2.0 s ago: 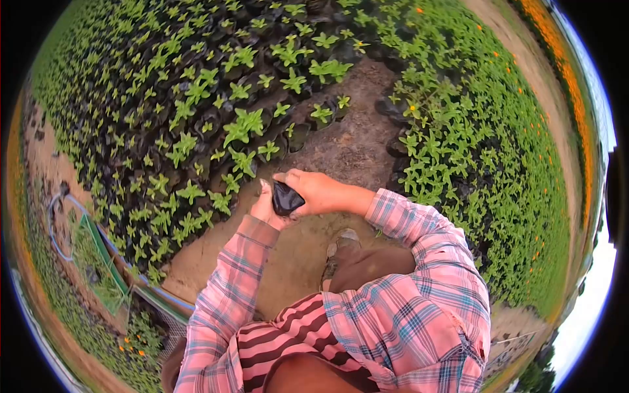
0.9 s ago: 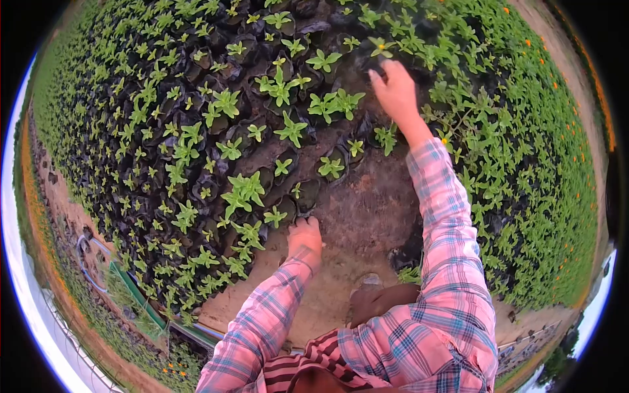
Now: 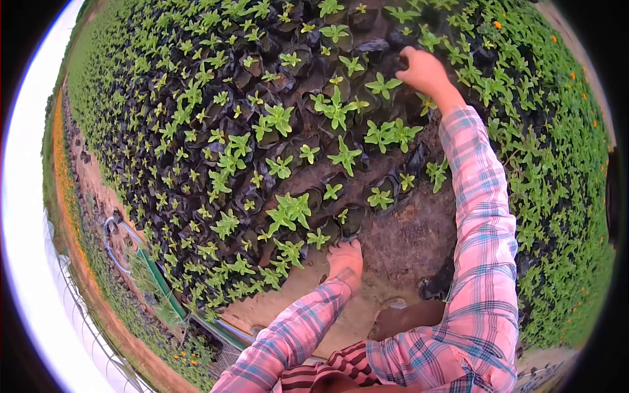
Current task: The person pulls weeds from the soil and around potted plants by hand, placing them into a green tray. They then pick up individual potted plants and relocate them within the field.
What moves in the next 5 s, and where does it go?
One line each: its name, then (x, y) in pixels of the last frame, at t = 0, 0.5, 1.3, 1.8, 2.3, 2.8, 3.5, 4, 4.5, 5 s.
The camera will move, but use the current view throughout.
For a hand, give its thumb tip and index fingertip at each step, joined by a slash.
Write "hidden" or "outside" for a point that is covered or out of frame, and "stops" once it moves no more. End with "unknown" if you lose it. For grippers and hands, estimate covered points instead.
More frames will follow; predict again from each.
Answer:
small seedling in black bag: (401, 43) (375, 42) (375, 36) (363, 45) (365, 39) stops
small seedling in black bag: hidden hidden hidden hidden (371, 49) (384, 60) (401, 77) stops
black soil bag without plant: hidden hidden hidden hidden hidden hidden hidden hidden (421, 52) (430, 69)
right hand: (398, 72)/(404, 54) (374, 52)/(376, 49) (377, 33)/(378, 31) (374, 42)/(372, 41) (374, 47)/(382, 41) (384, 30)/(391, 34) (415, 36)/(420, 33) (399, 59)/(402, 55) (423, 62)/(432, 55) (434, 73)/(434, 70)

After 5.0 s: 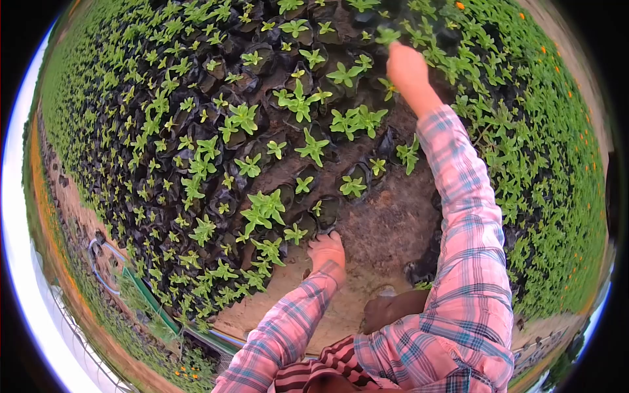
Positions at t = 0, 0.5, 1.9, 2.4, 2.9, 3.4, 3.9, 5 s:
black soil bag without plant: (393, 54) (423, 185) (353, 268) stops
leafy seedling in black bag: hidden (402, 53) (418, 67) (419, 65) (419, 65) (419, 65) (419, 65) hidden
tall seedlings in black bags: hidden hidden hidden (437, 51) (420, 111) (422, 117) (422, 117) hidden
small sprout in black bag: hidden hidden (435, 149) (435, 149) (435, 149) (442, 150) (446, 154) (333, 251)
left hand: (331, 247)/(329, 239) (330, 244)/(330, 239) (335, 251)/(328, 237) (336, 253)/(328, 238) (329, 244)/(330, 239) (329, 244)/(330, 240) (329, 242)/(329, 240) (272, 301)/(280, 271)
right hand: (397, 57)/(397, 54) (424, 169)/(423, 166) (426, 83)/(421, 73) (446, 67)/(445, 64) (440, 122)/(428, 112) (455, 149)/(459, 138) (450, 165)/(448, 157) (370, 276)/(373, 263)

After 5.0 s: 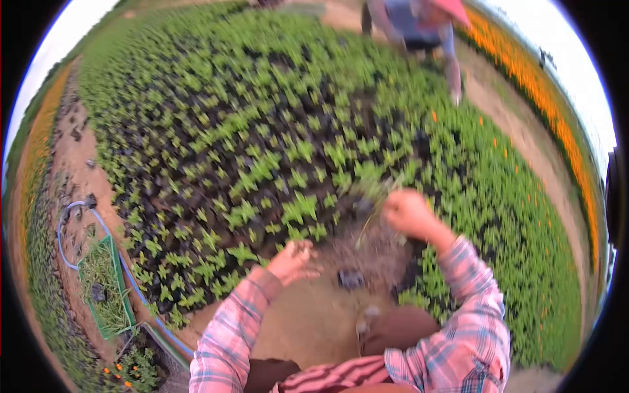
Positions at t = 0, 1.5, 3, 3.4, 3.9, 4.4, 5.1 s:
grey mesh tray with marigolds: (152, 365) (152, 365) (152, 365) (152, 365) (152, 388) (158, 390) outside
small sprout in black bag: (364, 206) (241, 311) (219, 338) (192, 336) stops
left hand: (307, 251)/(309, 243) (238, 317)/(242, 302) (217, 339)/(212, 339) (190, 338)/(189, 339) (186, 356)/(180, 361) (206, 387)/(205, 388) outside
right hand: (387, 211)/(388, 206) (245, 316)/(242, 315) (139, 326)/(135, 316) (247, 317)/(246, 313) (253, 309)/(253, 304) (254, 308)/(254, 302) (260, 304)/(261, 301)

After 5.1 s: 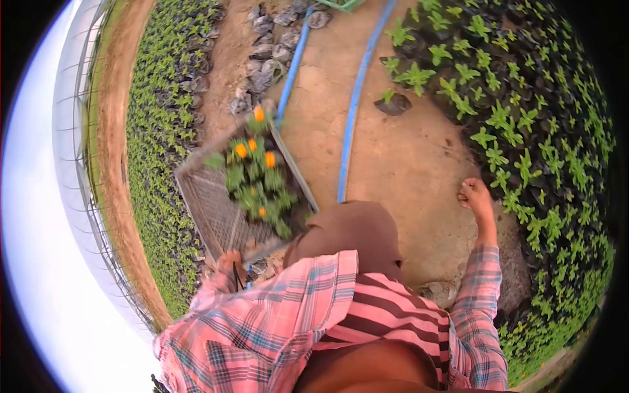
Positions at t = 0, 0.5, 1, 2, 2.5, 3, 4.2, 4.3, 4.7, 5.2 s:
green tray of weeds: (341, 3) (341, 3) outside (293, 101) (293, 141) (309, 115) stops
grey mesh tray with marigolds: (246, 192) (246, 243) stops
crumpled black soil bag: outside outside outside outside outside (285, 151) (360, 73) outside hidden hidden
left hand: (240, 262)/(236, 255) (192, 261)/(185, 259) (334, 9)/outside (280, 183)/(280, 180) (271, 177)/(260, 162) (289, 163)/(294, 139) (385, 124)/(404, 127) (355, 19)/(359, 6) (410, 82)/(433, 92) (428, 176)/(439, 183)
right hand: (463, 184)/(464, 183) (455, 165)/(458, 168) (446, 171)/(459, 167) (449, 173)/(459, 166) (457, 185)/(462, 179) (465, 260)/(468, 260) (446, 217)/(454, 211) (454, 244)/(463, 240) (445, 308)/(453, 309) (450, 317)/(459, 317)

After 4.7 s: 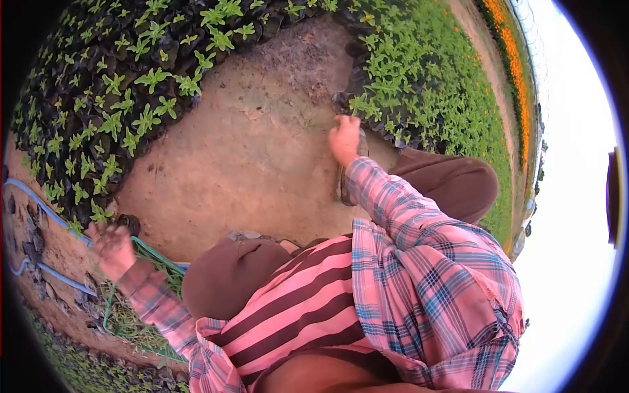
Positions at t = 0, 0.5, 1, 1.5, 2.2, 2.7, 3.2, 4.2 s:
green seedling in black bag: (346, 103) (347, 100) (304, 110) (201, 185) (139, 188) stops
left hand: (91, 252)/(95, 223) (165, 211)/(175, 190) (229, 184)/(210, 158) (217, 198)/(192, 184) (167, 227)/(148, 238) (171, 257)/(163, 256) (133, 226)/(138, 223) (152, 184)/(170, 172)
right hand: (336, 128)/(337, 118) (351, 115)/(351, 104) (307, 124)/(309, 119) (215, 191)/(212, 187) (159, 198)/(148, 199) (146, 234)/(135, 229) (189, 170)/(184, 156) (247, 133)/(242, 128)

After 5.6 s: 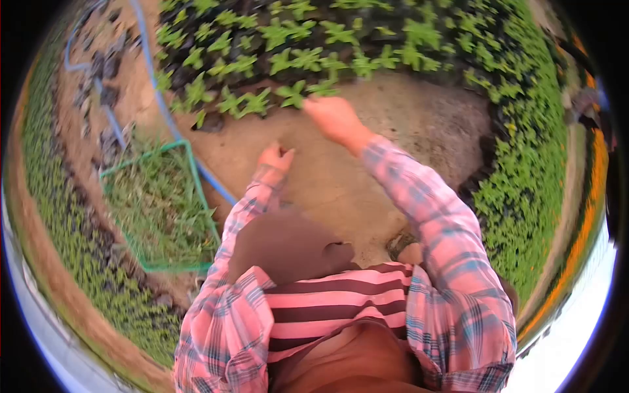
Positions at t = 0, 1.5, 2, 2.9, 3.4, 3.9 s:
green seedling in black bag: (293, 96) (363, 95) stops
yellow-flowered seedling in black bag: hidden hidden (505, 125) (439, 94) (408, 89) (408, 89)
green seedling in black bag: hidden hidden hidden (516, 153) (516, 153) (511, 137)
left hand: (289, 153)/(282, 154) (295, 173)/(274, 166) (288, 173)/(274, 174) (401, 154)/(389, 126) stops
right hand: (312, 113)/(311, 110) (387, 112)/(387, 108) (498, 124)/(505, 119) (457, 117)/(458, 112) (492, 147)/(498, 140) (496, 137)/(497, 135)

